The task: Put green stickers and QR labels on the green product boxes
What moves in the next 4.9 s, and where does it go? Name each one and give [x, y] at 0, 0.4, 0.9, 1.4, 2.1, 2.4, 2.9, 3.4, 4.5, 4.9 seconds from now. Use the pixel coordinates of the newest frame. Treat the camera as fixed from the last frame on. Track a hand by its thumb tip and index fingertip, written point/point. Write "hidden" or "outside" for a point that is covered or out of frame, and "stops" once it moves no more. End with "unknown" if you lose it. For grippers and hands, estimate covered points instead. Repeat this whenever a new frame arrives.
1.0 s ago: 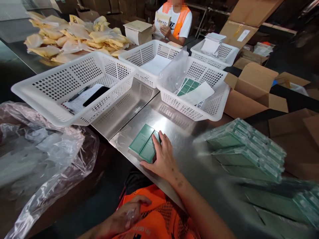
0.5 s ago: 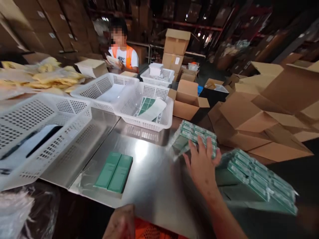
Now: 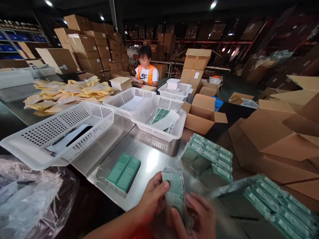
green product box: [174, 194] [179, 203] [180, 208] [198, 210] [180, 235] outside outside outside outside [165, 182]
clear plastic wrapper: [174, 193] [178, 202] [178, 206] [193, 207] [179, 232] outside outside outside outside [152, 222]
left hand: [168, 180]/[172, 177] [175, 183]/[178, 180] [174, 182]/[174, 185] [177, 195]/[179, 198] [184, 222]/[180, 204] [175, 218]/[172, 225] [168, 231]/outside [173, 233]/[158, 234] outside outside
right hand: [176, 208]/[185, 196] [179, 217]/[192, 190] [183, 222]/[191, 199] [202, 222]/[206, 196] [201, 220]/[198, 196] [192, 230]/[188, 234] outside outside outside [169, 171]/[169, 167]

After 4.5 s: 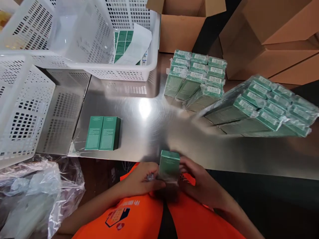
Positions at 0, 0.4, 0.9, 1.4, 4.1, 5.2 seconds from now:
green product box: [169, 171] [150, 128] [121, 133] [115, 135] stops
green product box: hidden hidden hidden hidden [197, 164] [136, 143]
clear plastic wrapper: [167, 185] [147, 163] [123, 185] hidden hidden hidden
clear plastic wrapper: hidden hidden hidden hidden [192, 158] [133, 160]
left hand: [167, 183]/[155, 184] [142, 181]/[129, 191] [127, 199]/[120, 197] unknown
right hand: [176, 179]/[171, 167] [151, 115]/[152, 111] [118, 149]/[117, 121] [126, 125]/[137, 94] [211, 170]/[210, 170] [140, 126]/[146, 114]

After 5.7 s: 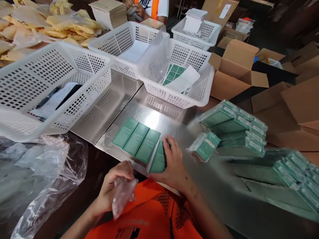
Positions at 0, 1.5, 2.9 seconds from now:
green product box: [159, 159] [162, 145] [162, 145]
green product box: [204, 147] [203, 188] [214, 193]
clear plastic wrapper: [123, 194] hidden [204, 198]
clear plastic wrapper: [204, 147] [198, 180] [210, 189]
left hand: [130, 184]/[126, 184] [219, 173]/[210, 176] [219, 183]/[210, 192]
right hand: [148, 173]/[165, 136] [230, 214]/[220, 192] [271, 225]/[253, 205]

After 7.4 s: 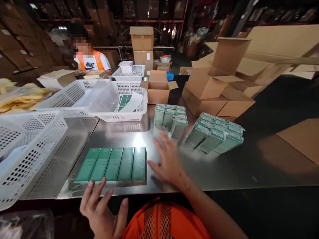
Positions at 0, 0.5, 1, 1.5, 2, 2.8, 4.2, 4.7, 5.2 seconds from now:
green product box: [178, 129] [174, 154] [181, 187] [187, 181] [188, 177] [183, 182] [188, 176] [184, 176] [181, 171]
clear plastic wrapper: [178, 129] [177, 157] [183, 185] [188, 178] [186, 171] [180, 177] [185, 171] [186, 176] [183, 174]
left hand: [122, 191]/[115, 186] [153, 160]/[152, 151] [171, 165]/[170, 161] [174, 162]/[175, 160] [169, 153]/[168, 153] [159, 170]/[156, 170] [172, 167]/[168, 168] [164, 161]/[171, 156] [172, 170]/[187, 173]
right hand: [149, 157]/[152, 136] [180, 161]/[187, 148] [186, 198]/[192, 190] [198, 181]/[185, 166] [199, 177]/[188, 165] [193, 182]/[189, 172] [194, 188]/[197, 178] [197, 177]/[191, 174] [192, 180]/[193, 175]

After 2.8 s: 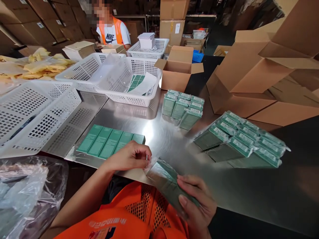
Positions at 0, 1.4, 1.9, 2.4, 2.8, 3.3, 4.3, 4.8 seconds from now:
green product box: [172, 187] [179, 184] [175, 184] [174, 176] [164, 184] [172, 149] [139, 149] [139, 147]
clear plastic wrapper: [168, 183] [177, 177] [175, 185] [173, 180] [161, 189] [150, 198] [130, 199] [131, 200]
left hand: [150, 165]/[147, 164] [164, 168]/[159, 167] [153, 161]/[167, 155] [161, 173]/[181, 179] [159, 171]/[163, 163] [141, 215]/[122, 214] [139, 224]/[127, 208] [132, 233]/[133, 209]
right hand: [184, 192]/[181, 181] [184, 197]/[189, 191] [190, 189]/[185, 182] [184, 190]/[186, 184] [175, 168]/[175, 155] [183, 131]/[183, 133] [140, 169]/[142, 138] [136, 169]/[138, 137]

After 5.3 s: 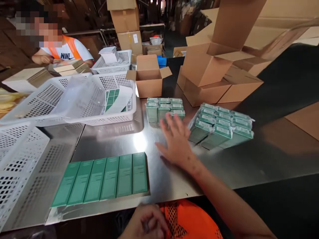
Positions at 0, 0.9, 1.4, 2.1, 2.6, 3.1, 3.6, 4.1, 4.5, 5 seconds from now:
green product box: [177, 116] [172, 174] [175, 180] [160, 170] [171, 179] [168, 176] [171, 187] [172, 174] [177, 156] [179, 154]
left hand: outside/[163, 231] [170, 181]/[166, 159] [170, 185]/[170, 188] [157, 174]/[154, 175] [168, 188]/[165, 186] [157, 182]/[159, 184] [158, 185]/[158, 191] [169, 174]/[168, 161] [170, 160]/[170, 151] [162, 170]/[168, 163]
right hand: [154, 142]/[157, 122] [186, 178]/[180, 177] [182, 193]/[186, 192] [199, 187]/[217, 194] [184, 185]/[182, 189] [177, 179]/[171, 171] [174, 205]/[182, 200] [179, 178]/[181, 184] [179, 166]/[179, 168] [178, 169]/[182, 150]

